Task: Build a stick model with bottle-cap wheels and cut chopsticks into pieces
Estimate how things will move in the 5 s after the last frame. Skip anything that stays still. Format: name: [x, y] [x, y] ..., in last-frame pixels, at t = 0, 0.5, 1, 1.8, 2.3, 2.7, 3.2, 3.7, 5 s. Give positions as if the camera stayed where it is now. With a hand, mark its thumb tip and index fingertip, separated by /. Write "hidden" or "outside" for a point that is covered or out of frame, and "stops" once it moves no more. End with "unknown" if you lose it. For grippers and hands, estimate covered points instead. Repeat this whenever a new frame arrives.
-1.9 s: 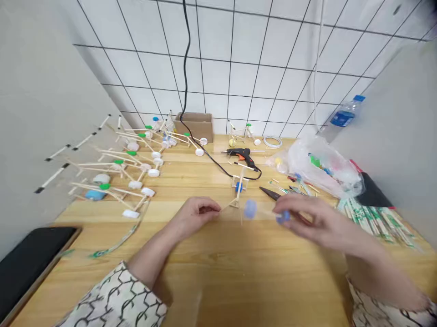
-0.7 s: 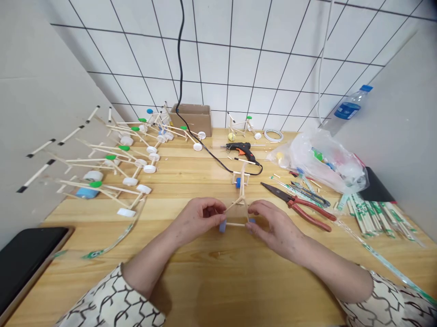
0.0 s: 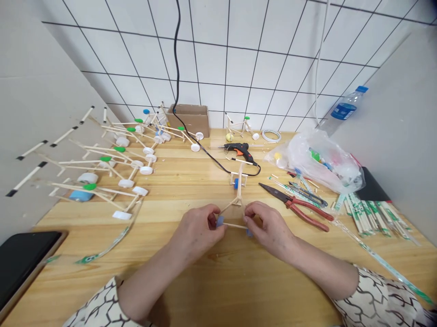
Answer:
left hand: [223, 225]/[224, 221] [222, 226]/[222, 230] [224, 225]/[224, 227] [224, 224]/[224, 224] [225, 225]/[225, 224] [224, 224]/[225, 221] [226, 226]/[230, 221] [226, 221]/[230, 221] [231, 218]/[231, 224]

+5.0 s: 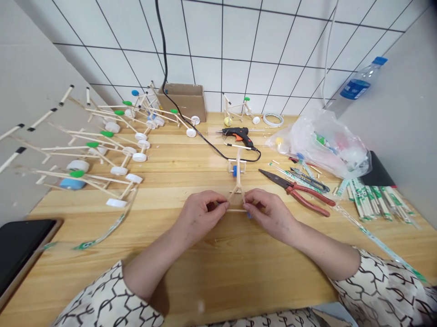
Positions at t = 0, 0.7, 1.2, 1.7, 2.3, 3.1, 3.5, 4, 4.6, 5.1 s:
left hand: [229, 204]/[229, 210] [232, 201]/[232, 207] [233, 202]/[232, 208] [233, 202]/[232, 208] [235, 203]/[232, 205] [237, 203]/[235, 208] [238, 205]/[235, 210] [237, 207]/[235, 211] [241, 215]/[235, 216] [236, 218]/[235, 214]
right hand: [246, 205]/[247, 211] [249, 200]/[249, 205] [250, 202]/[249, 207] [250, 205]/[249, 205] [253, 213]/[249, 206] [253, 205]/[250, 205] stops

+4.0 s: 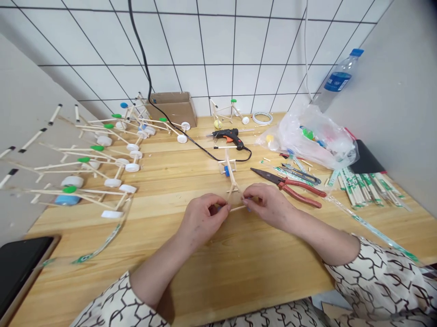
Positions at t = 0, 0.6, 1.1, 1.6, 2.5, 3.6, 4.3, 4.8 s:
stick axle with two blue bottle-cap wheels: [236, 209] [237, 211] [236, 210] [236, 209] [236, 207] [239, 199] stops
stick tricycle frame with blue front wheel: [231, 173] [231, 175] [231, 175] [233, 174] [233, 176] [238, 166] stops
left hand: [230, 207]/[229, 210] [234, 214]/[228, 216] [230, 217]/[228, 214] [229, 214]/[228, 214] [230, 213]/[229, 210] [233, 203]/[232, 202] stops
right hand: [245, 201]/[243, 205] [245, 200]/[246, 210] [244, 201]/[246, 210] [245, 200]/[246, 208] [249, 189]/[240, 186] [241, 177]/[236, 184] [242, 178]/[239, 186] [242, 179]/[239, 186]

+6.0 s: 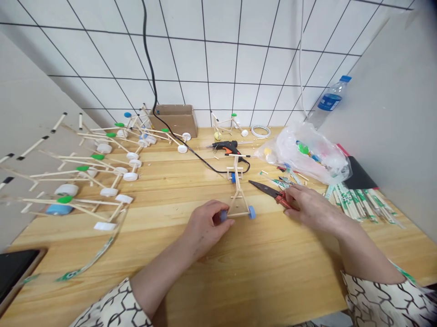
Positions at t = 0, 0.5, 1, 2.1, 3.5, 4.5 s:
red-handled pliers: [281, 197] [294, 195] [272, 225] [262, 224] stops
right hand: [287, 208]/[292, 207] [302, 205]/[309, 205] [290, 228]/[288, 230] [254, 218]/[244, 206] [250, 207]/[248, 212] [250, 207]/[249, 213]

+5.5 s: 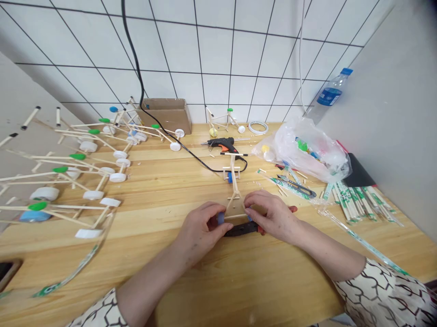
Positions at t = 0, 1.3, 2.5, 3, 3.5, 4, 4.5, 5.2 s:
left hand: [230, 223]/[228, 216] [212, 204]/[212, 211] [210, 207]/[211, 212] [209, 208]/[211, 212] [201, 204]/[207, 209] [191, 195]/[203, 205] [198, 199]/[200, 202] [194, 218]/[196, 223]
right hand: [248, 209]/[246, 214] [279, 183]/[278, 186] [284, 182]/[280, 180] [279, 188]/[275, 186] [275, 193]/[268, 193] [274, 191]/[269, 193] [277, 189]/[273, 191] [277, 190]/[273, 190]

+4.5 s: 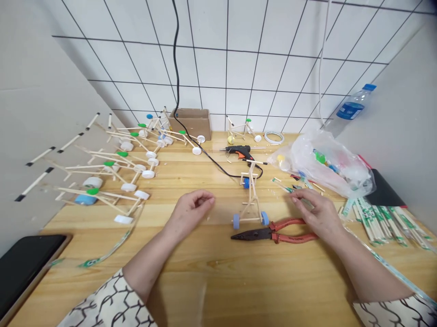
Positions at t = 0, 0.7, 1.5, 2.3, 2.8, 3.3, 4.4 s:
black hot glue gun with orange trigger: [241, 152] [241, 152] [241, 152] [241, 152] [241, 152] [241, 152] [240, 133]
left hand: [217, 200]/[218, 203] [212, 218]/[213, 223] [210, 216]/[209, 220] [203, 205]/[207, 207] [208, 202]/[215, 203] [210, 202]/[217, 202] [212, 203]/[218, 208]
right hand: [293, 198]/[289, 200] [293, 199]/[289, 199] [294, 198]/[292, 197] [295, 198]/[292, 197] [289, 182]/[285, 182] [258, 159]/[260, 161] [246, 145]/[250, 146]

